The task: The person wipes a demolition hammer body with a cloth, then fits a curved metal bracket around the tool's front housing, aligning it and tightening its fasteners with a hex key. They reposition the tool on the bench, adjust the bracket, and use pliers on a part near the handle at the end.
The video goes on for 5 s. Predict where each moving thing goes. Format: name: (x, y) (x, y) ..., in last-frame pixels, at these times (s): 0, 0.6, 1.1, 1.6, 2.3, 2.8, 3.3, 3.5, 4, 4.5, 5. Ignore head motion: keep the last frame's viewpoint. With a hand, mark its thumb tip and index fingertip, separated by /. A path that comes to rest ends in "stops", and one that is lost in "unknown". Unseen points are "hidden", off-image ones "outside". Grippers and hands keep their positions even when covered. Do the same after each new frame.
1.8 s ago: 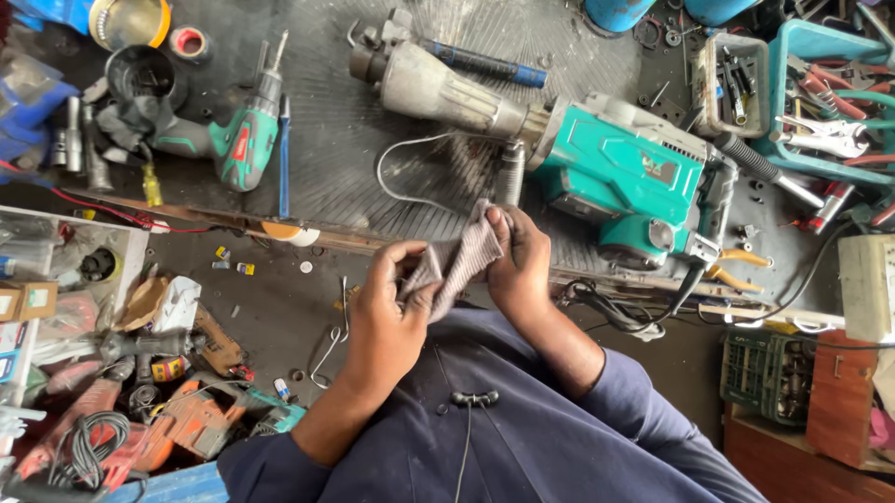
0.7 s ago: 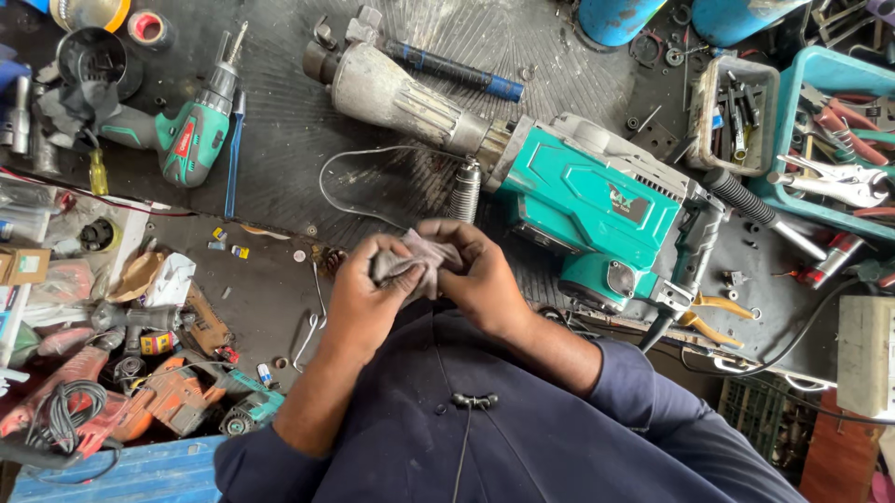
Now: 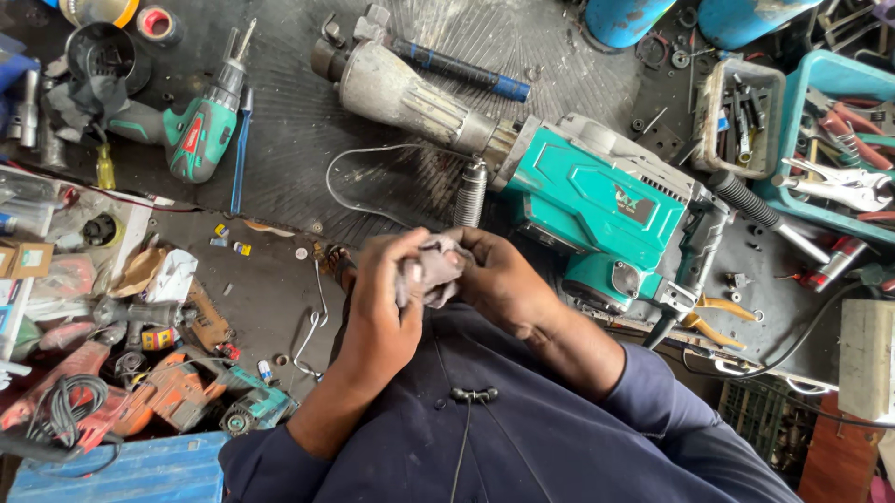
pinkish-grey ribbed cloth: (434, 270) (428, 277) (462, 283) (448, 293) (452, 250) (536, 192) (439, 264) (440, 273) (409, 267) (341, 188) (257, 163)
small curved metal clamp bracket: hidden (441, 288) (442, 312) (410, 295) (381, 244) (349, 233) (392, 210) (438, 217) (432, 197) (196, 121) (356, 210)
left hand: (415, 274)/(417, 230) (350, 251)/(360, 252) (435, 341)/(451, 300) (419, 315)/(398, 293) (348, 272)/(356, 263) (288, 265)/(312, 240) (366, 274)/(366, 261) (417, 262)/(407, 259) (408, 260)/(398, 254) (207, 174)/(192, 162) (319, 245)/(313, 229)
right hand: (445, 252)/(428, 246) (474, 273)/(473, 262) (467, 236)/(462, 247) (448, 278)/(419, 250) (467, 243)/(461, 191) (592, 146)/(576, 126) (453, 251)/(425, 212) (420, 284)/(396, 212) (427, 216)/(404, 205) (356, 208)/(365, 144) (349, 243)/(371, 185)

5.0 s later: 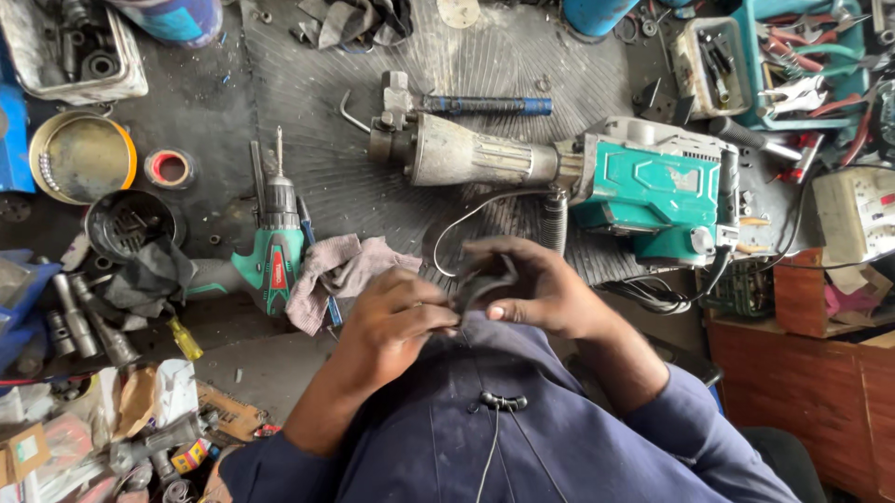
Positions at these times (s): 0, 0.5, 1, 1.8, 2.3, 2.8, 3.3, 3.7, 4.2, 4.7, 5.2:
small curved metal clamp bracket: (482, 282) (620, 269) (544, 236) (517, 228) stops
curved metal side handle with ribbed grip: (510, 226) (513, 226) (430, 233) (334, 167) (381, 130) (382, 146) (392, 110) (335, 148) (411, 154) (425, 152) (487, 159)
teal and grey demolition hammer: (576, 168) (576, 168) (576, 168) (562, 184) (567, 179) (556, 180) (567, 189) (567, 183) stops
left hand: (443, 324)/(445, 315) (554, 276)/(520, 232) (473, 292)/(452, 255) (409, 254)/(392, 249) (387, 225)/(367, 196) (362, 211)/(351, 214) (394, 203)/(348, 179) (358, 244)/(324, 241) (452, 245)/(443, 217) (455, 242)/(463, 207) (499, 257)/(507, 218)
right hand: (489, 314)/(472, 251) (611, 274)/(621, 259) (538, 257)/(536, 216) (526, 220)/(518, 166) (528, 214)/(518, 162) (527, 214)/(507, 156) (524, 225)/(524, 176) (533, 223)/(514, 170) (546, 209)/(518, 144) (539, 217)/(518, 160) (542, 219)/(518, 163)

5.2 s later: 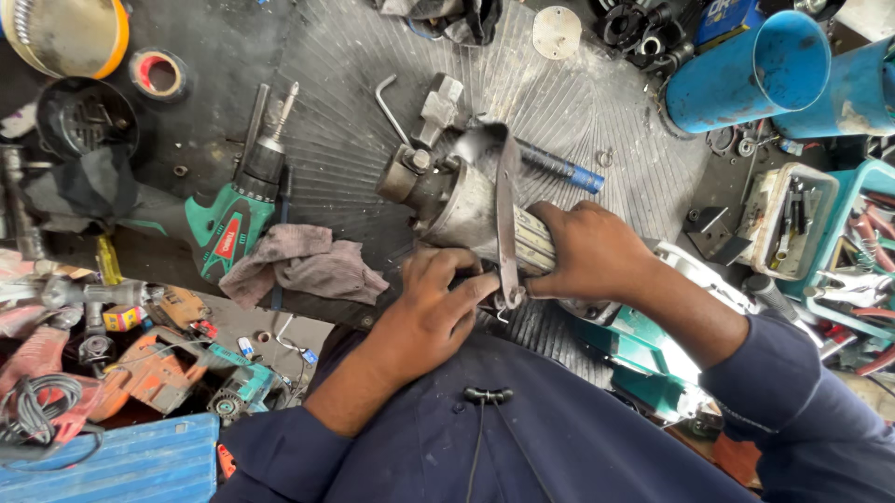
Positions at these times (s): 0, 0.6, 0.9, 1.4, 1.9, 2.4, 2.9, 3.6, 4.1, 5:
small curved metal clamp bracket: (501, 293) (501, 293) (491, 300) (526, 360) (521, 327) hidden hidden hidden hidden hidden
curved metal side handle with ribbed grip: (501, 217) (471, 249) (483, 270) (519, 314) (504, 301) (512, 296) (512, 306) (521, 321) stops
black and grey checkered rag: (441, 17) (441, 17) (441, 17) (441, 17) (441, 17) (441, 17) (441, 17) (441, 17) outside (619, 168)
left hand: (469, 311)/(493, 282) (480, 333)/(467, 265) (470, 300)/(460, 232) (511, 362)/(480, 282) (446, 295)/(458, 272) (493, 264)/(496, 247) (497, 262)/(500, 250) outside outside (398, 32)/(403, 11)
right hand: (534, 288)/(540, 216) (652, 302)/(684, 259) (482, 342)/(494, 299) (501, 366)/(519, 333) (505, 329)/(518, 303) (520, 296)/(531, 275) (514, 361)/(529, 325) (564, 300)/(583, 282) (435, 32)/outside (613, 211)/(632, 184)

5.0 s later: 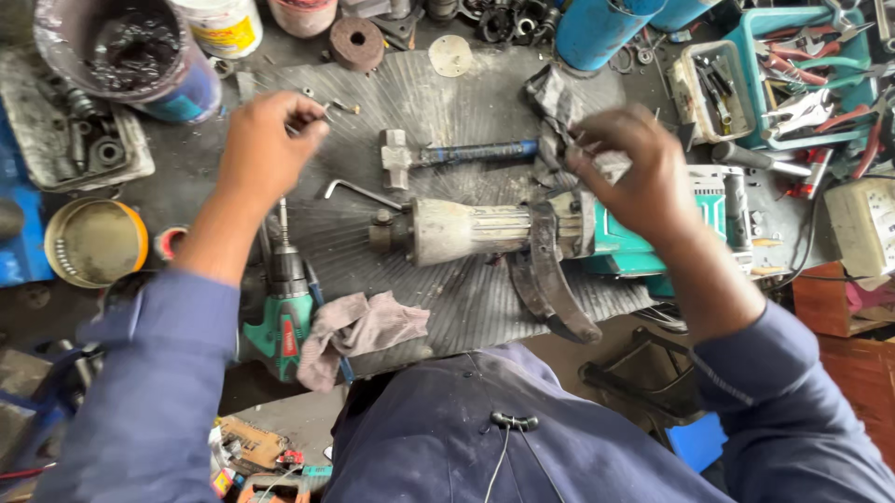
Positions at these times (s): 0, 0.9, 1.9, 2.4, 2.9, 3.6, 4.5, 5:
small metal bolt: (324, 112) (559, 232) (543, 253) (548, 252) (546, 253) (542, 249) (537, 237) (541, 238)
left hand: (336, 122)/(332, 105) (511, 286)/(483, 266) (553, 255)/(524, 256) (541, 260)/(522, 258) (558, 255)/(528, 259) (559, 258)/(523, 255) (563, 253)/(519, 242) (562, 254)/(520, 242)
right hand: (570, 160)/(572, 132) (575, 240)/(562, 229) (572, 246)/(543, 247) (573, 248)/(549, 246) (571, 252)/(547, 250) (571, 251)/(544, 241) (548, 243)/(548, 229) (551, 241)/(543, 228)

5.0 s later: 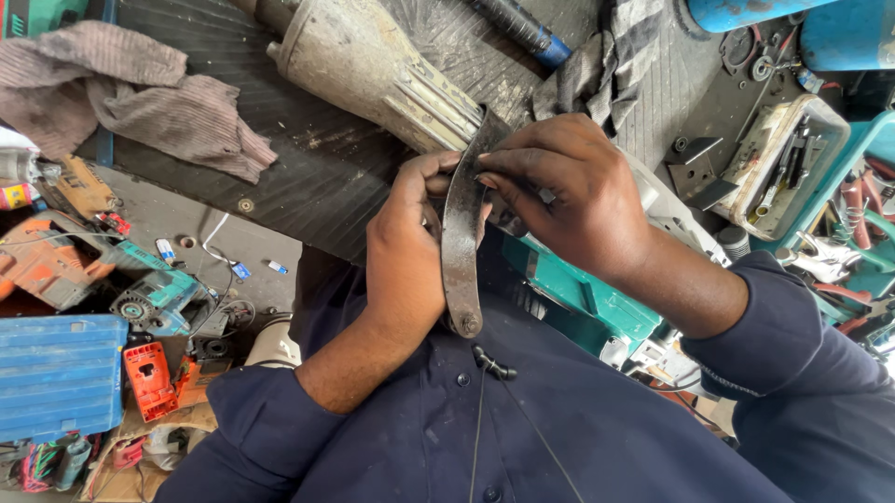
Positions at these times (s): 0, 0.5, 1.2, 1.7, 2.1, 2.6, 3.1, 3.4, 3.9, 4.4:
small curved metal clamp bracket: hidden hidden hidden (483, 162) (484, 155) (473, 142) (426, 122) (402, 112) (414, 109) (410, 113)
curved metal side handle with ribbed grip: (461, 228) (454, 230) (436, 209) (552, 170) (543, 181) (522, 167) (502, 169) (470, 149) (474, 153) (468, 157)
left hand: (489, 209)/(455, 157) (471, 209)/(447, 155) (441, 183)/(427, 153) (478, 151)/(459, 148) (480, 157)/(460, 152) (467, 140)/(445, 140) (457, 123)/(440, 66) (449, 79)/(429, 47) (456, 65)/(432, 52) (425, 72)/(424, 58)
right hand: (488, 184)/(491, 159) (488, 201)/(480, 170) (464, 211)/(475, 149) (535, 103)/(544, 96) (524, 105)/(521, 86) (518, 97)/(523, 78) (488, 121)/(488, 83) (460, 82)/(473, 27) (452, 77)/(462, 25) (445, 86)/(452, 26)

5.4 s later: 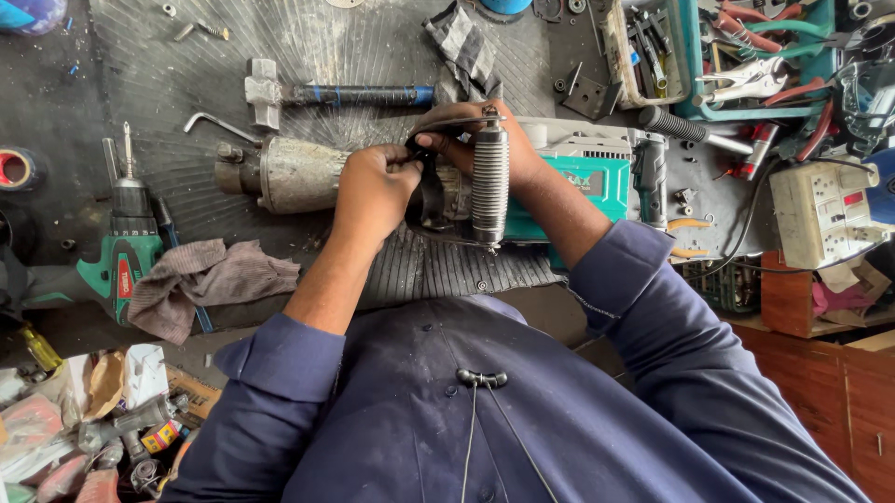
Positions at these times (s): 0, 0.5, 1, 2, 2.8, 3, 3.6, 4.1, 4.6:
small curved metal clamp bracket: (428, 193) (428, 191) (428, 190) (426, 190) (425, 183) (425, 180) (419, 174) (414, 175) (415, 189)
curved metal side handle with ribbed grip: (473, 179) (472, 181) (475, 174) (485, 208) (478, 188) (476, 186) (458, 178) (452, 165) (455, 208)
left hand: (418, 166)/(419, 164) (416, 164)/(420, 159) (413, 160)/(405, 155) (443, 220)/(421, 232) (423, 203)/(403, 211) (418, 198)/(395, 205) (412, 185)/(394, 174) (412, 237)/(410, 205) (404, 251)/(409, 216)
right hand: (418, 141)/(423, 127) (416, 141)/(417, 125) (421, 136)/(425, 130) (431, 166)/(432, 152) (432, 143)/(435, 134) (430, 141)/(434, 132) (416, 134)/(418, 125) (407, 125)/(411, 118) (416, 170)/(415, 148)

